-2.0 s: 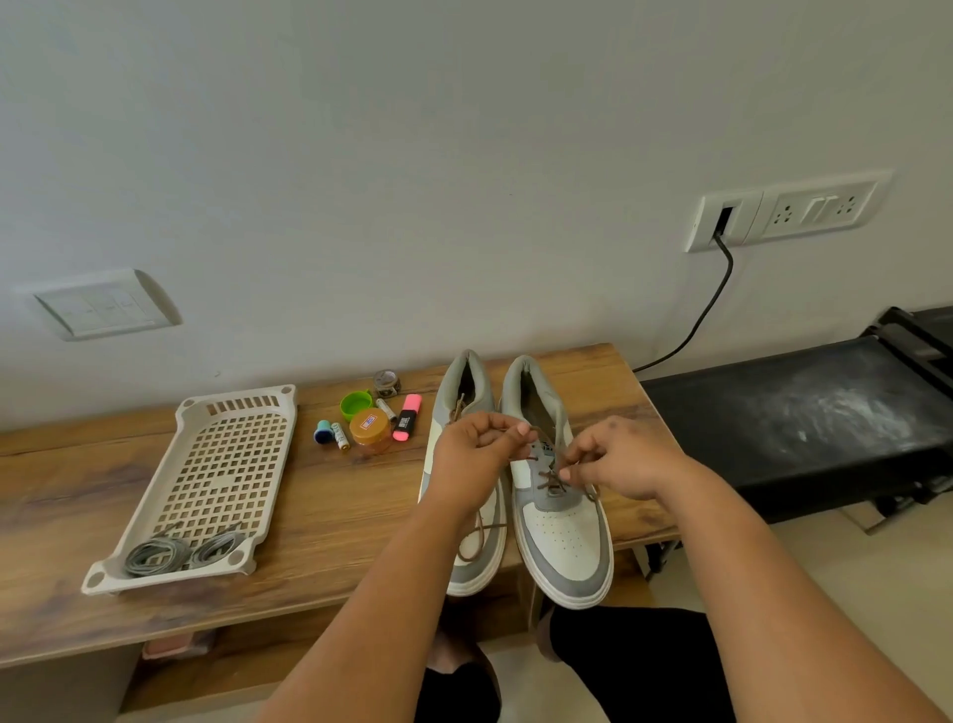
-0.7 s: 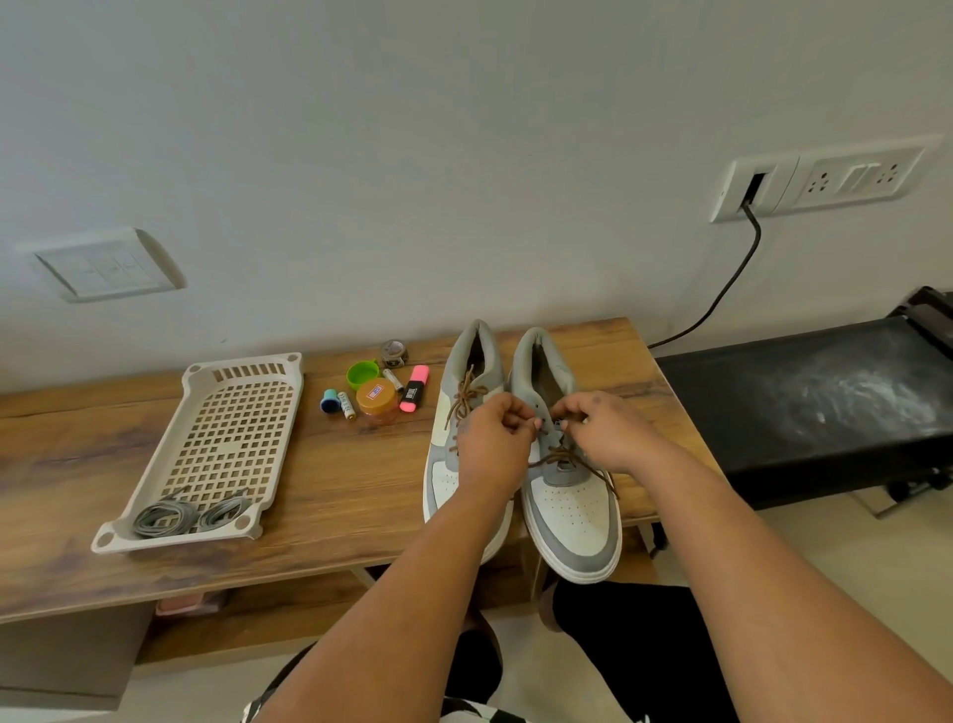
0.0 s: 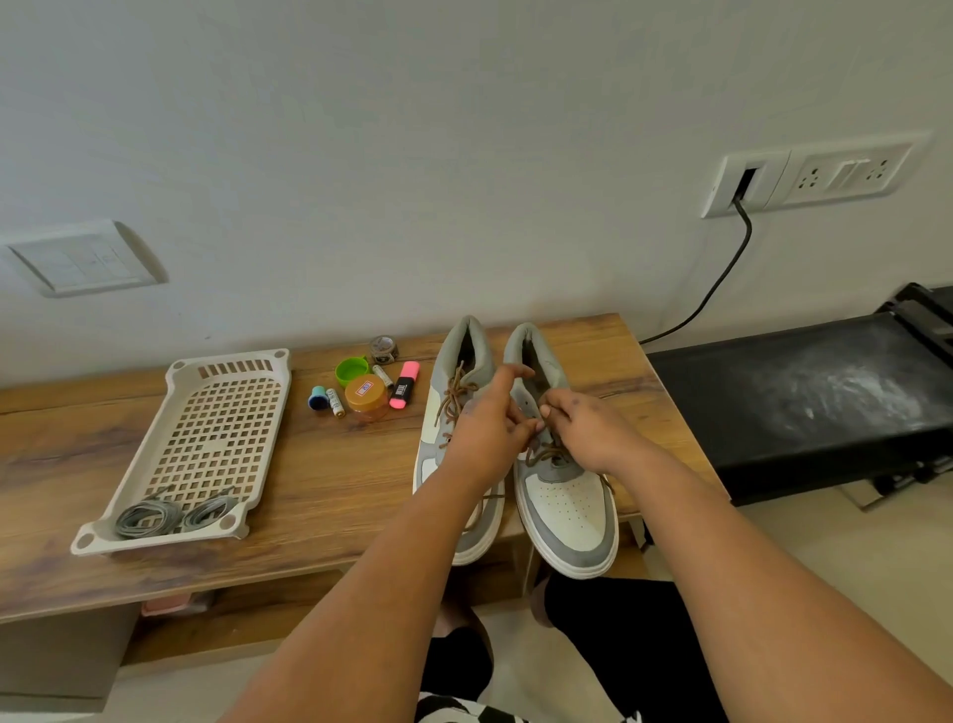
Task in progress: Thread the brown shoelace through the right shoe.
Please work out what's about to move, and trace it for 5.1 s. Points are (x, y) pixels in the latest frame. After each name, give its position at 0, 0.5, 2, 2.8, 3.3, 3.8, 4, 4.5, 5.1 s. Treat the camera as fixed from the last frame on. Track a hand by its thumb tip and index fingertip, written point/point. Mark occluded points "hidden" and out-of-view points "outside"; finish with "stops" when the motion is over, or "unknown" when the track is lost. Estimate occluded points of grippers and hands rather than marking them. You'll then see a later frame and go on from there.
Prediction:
brown shoelace: (548, 449) (562, 432) (555, 440) (554, 437) (553, 433) (556, 440) (561, 456) (574, 450) (556, 441)
left hand: (540, 420)/(534, 375) (559, 450)/(540, 398) (527, 429)/(535, 390) (506, 412)/(500, 442) (501, 377)/(512, 410) (514, 430)/(525, 438) (540, 431)/(539, 434) (564, 401)/(544, 397) (476, 348)/(476, 374)
right hand: (542, 404)/(539, 416) (623, 328)/(605, 349) (566, 389)/(576, 396) (594, 369)/(575, 322) (582, 414)/(588, 414) (581, 444)/(580, 435) (550, 443)/(540, 421) (574, 408)/(575, 412) (560, 415)/(564, 413)

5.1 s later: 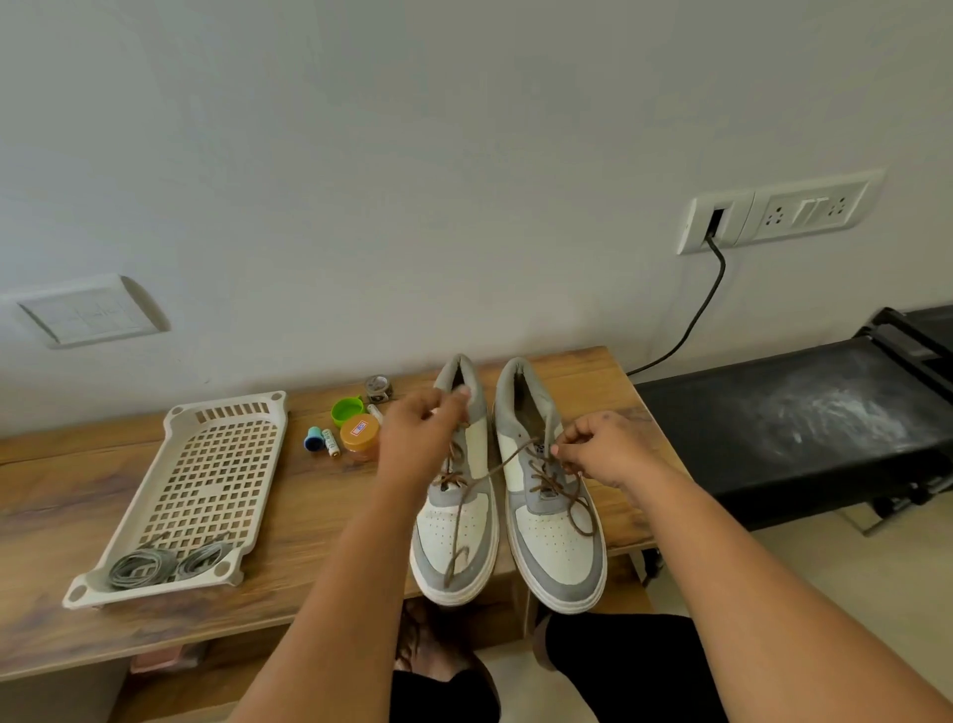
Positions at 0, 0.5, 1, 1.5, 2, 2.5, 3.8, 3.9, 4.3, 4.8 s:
left hand: (465, 387)/(465, 413) (547, 434)/(542, 449) (447, 364)/(465, 363) (535, 427)/(530, 416) (537, 427)/(527, 439) (532, 421)/(523, 423) (488, 398)/(484, 420) (491, 394)/(490, 417) (505, 399)/(506, 417) (501, 384)/(509, 410)
right hand: (550, 449)/(554, 447) (555, 451)/(558, 430) (578, 434)/(540, 413) (551, 447)/(556, 412) (550, 440)/(563, 452) (544, 439)/(563, 445) (573, 432)/(534, 399) (571, 429)/(531, 402) (576, 436)/(532, 408) (512, 417)/(505, 385)

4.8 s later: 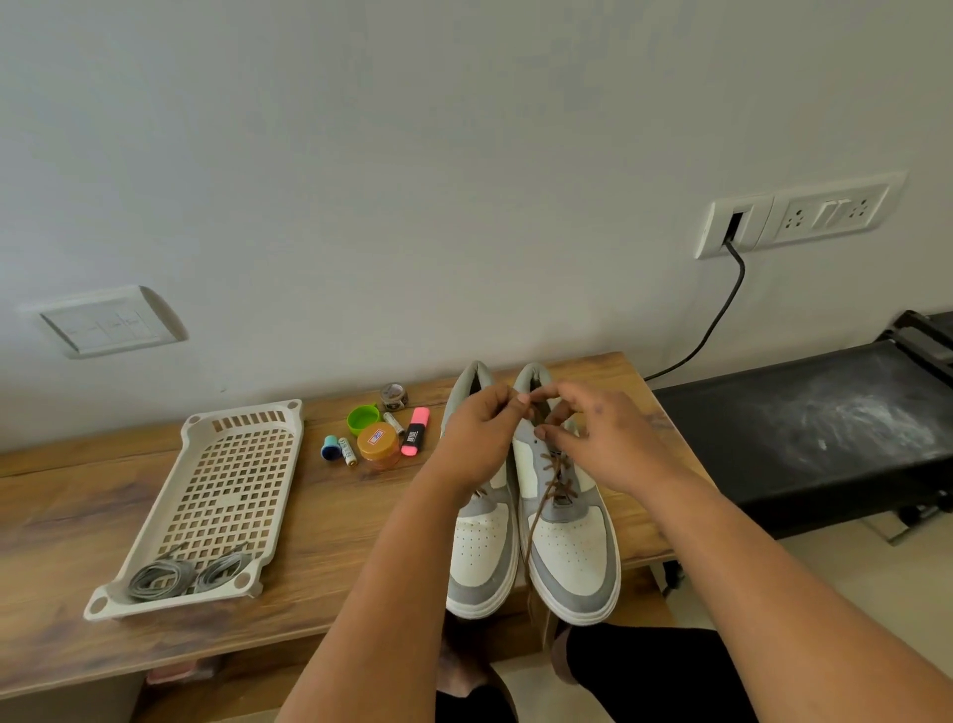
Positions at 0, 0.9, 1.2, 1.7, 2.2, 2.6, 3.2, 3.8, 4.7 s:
left hand: (524, 392)/(532, 419) (558, 427)/(538, 435) (556, 418)/(539, 438) (535, 424)/(534, 423) (526, 444)/(526, 437) (524, 447)/(526, 437) (530, 438)/(532, 439) (496, 400)/(504, 407) (490, 417)/(494, 443)
right hand: (535, 426)/(528, 393) (551, 426)/(535, 393) (549, 433)/(529, 414) (555, 427)/(553, 424) (546, 427)/(540, 425) (550, 445)/(536, 441) (545, 443)/(535, 435) (544, 441)/(533, 434) (556, 452)/(543, 431)

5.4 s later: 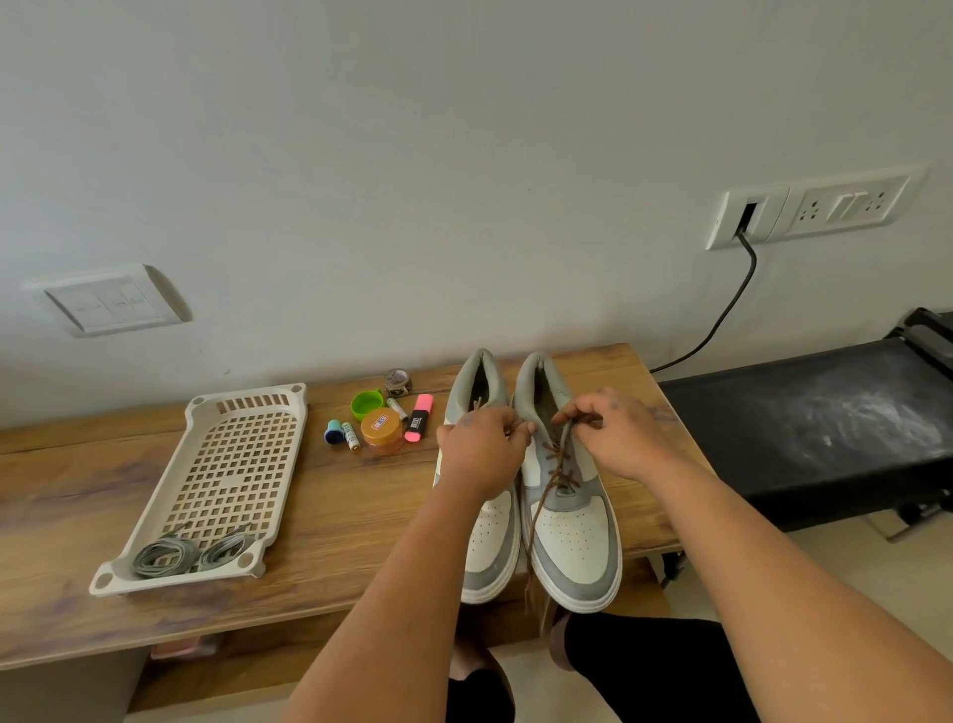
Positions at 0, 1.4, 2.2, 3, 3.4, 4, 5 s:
left hand: (529, 415)/(525, 436) (565, 404)/(573, 420) (499, 386)/(500, 417) (550, 409)/(557, 416) (540, 410)/(538, 423) (564, 417)/(558, 431) (523, 416)/(536, 409)
right hand: (574, 423)/(551, 416) (665, 338)/(651, 347) (582, 396)/(574, 402) (566, 406)/(556, 392) (560, 417)/(561, 414) (576, 425)/(583, 399) (572, 429)/(574, 424)

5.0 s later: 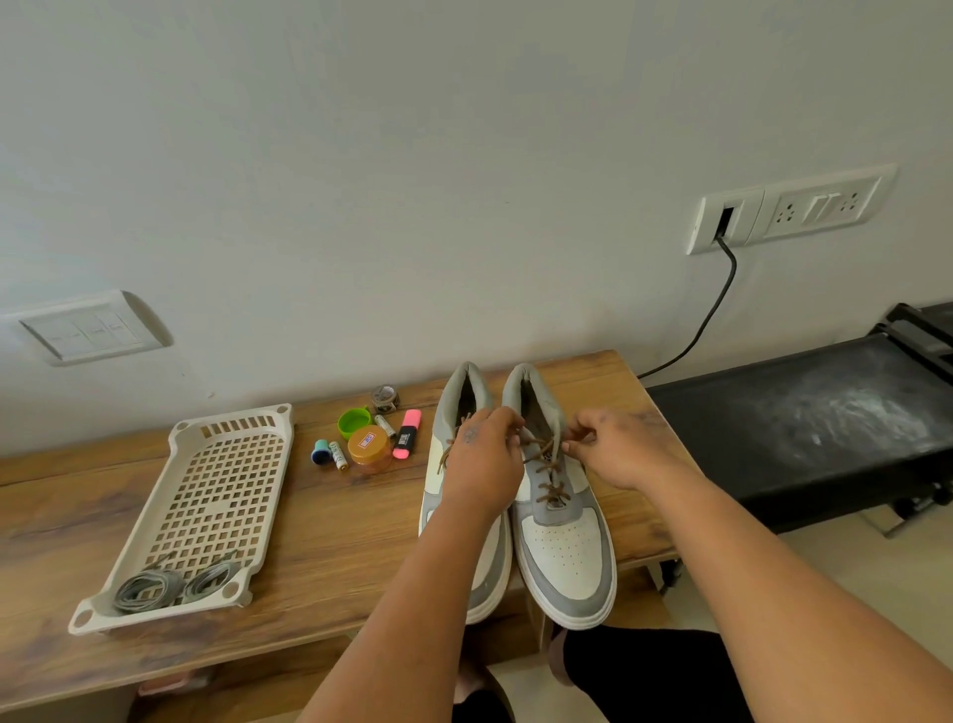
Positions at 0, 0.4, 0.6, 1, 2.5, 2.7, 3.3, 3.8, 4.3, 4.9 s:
left hand: (510, 430)/(522, 422) (501, 441)/(517, 436) (516, 442)/(520, 438) (515, 435)/(517, 441) (518, 281)/(524, 315) (507, 329)/(511, 342) (546, 446)/(548, 442) (527, 321)/(529, 307) (545, 302)/(545, 289) (516, 418)/(508, 424)
right hand: (560, 441)/(561, 435) (619, 442)/(625, 426) (556, 444)/(558, 441) (584, 453)/(585, 432) (587, 369)/(563, 321) (589, 369)/(568, 310) (612, 367)/(628, 327) (601, 273)/(597, 284) (667, 211)/(648, 241) (606, 380)/(608, 389)

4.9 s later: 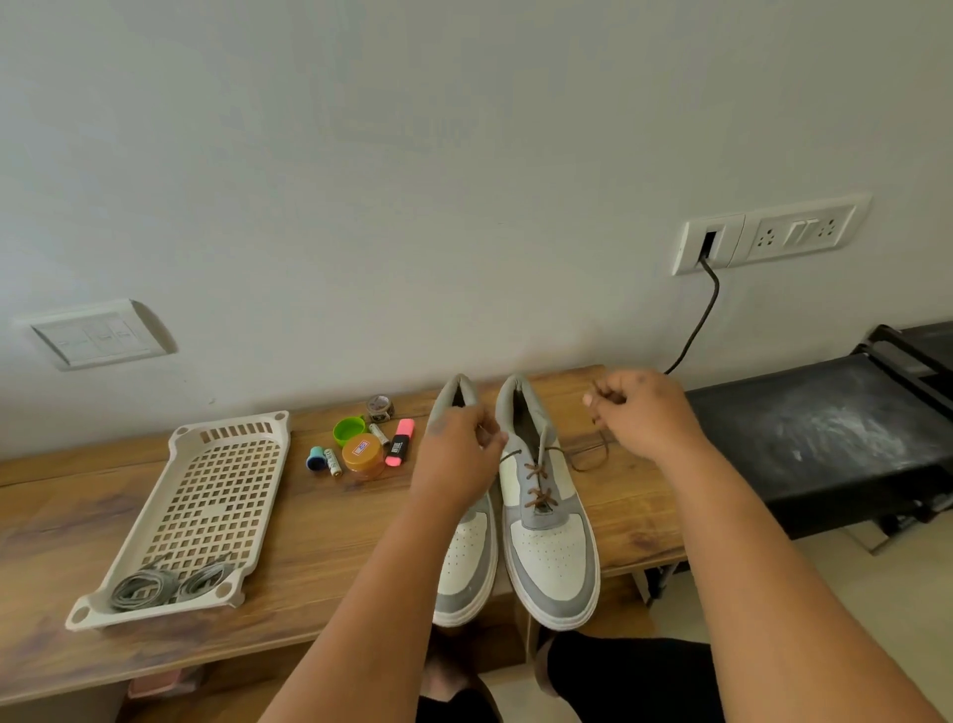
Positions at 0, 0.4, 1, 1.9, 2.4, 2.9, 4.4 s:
left hand: (502, 427)/(495, 433) (524, 450)/(512, 472) (528, 456)/(520, 481) (533, 458)/(525, 478) (533, 475)/(528, 473) (534, 475)/(527, 471) (522, 475)/(508, 448)
right hand: (588, 393)/(590, 402) (560, 448)/(546, 431) (553, 449)/(544, 442) (552, 447)/(544, 439) (564, 449)/(533, 422) (554, 453)/(538, 429) (535, 468)/(542, 472)

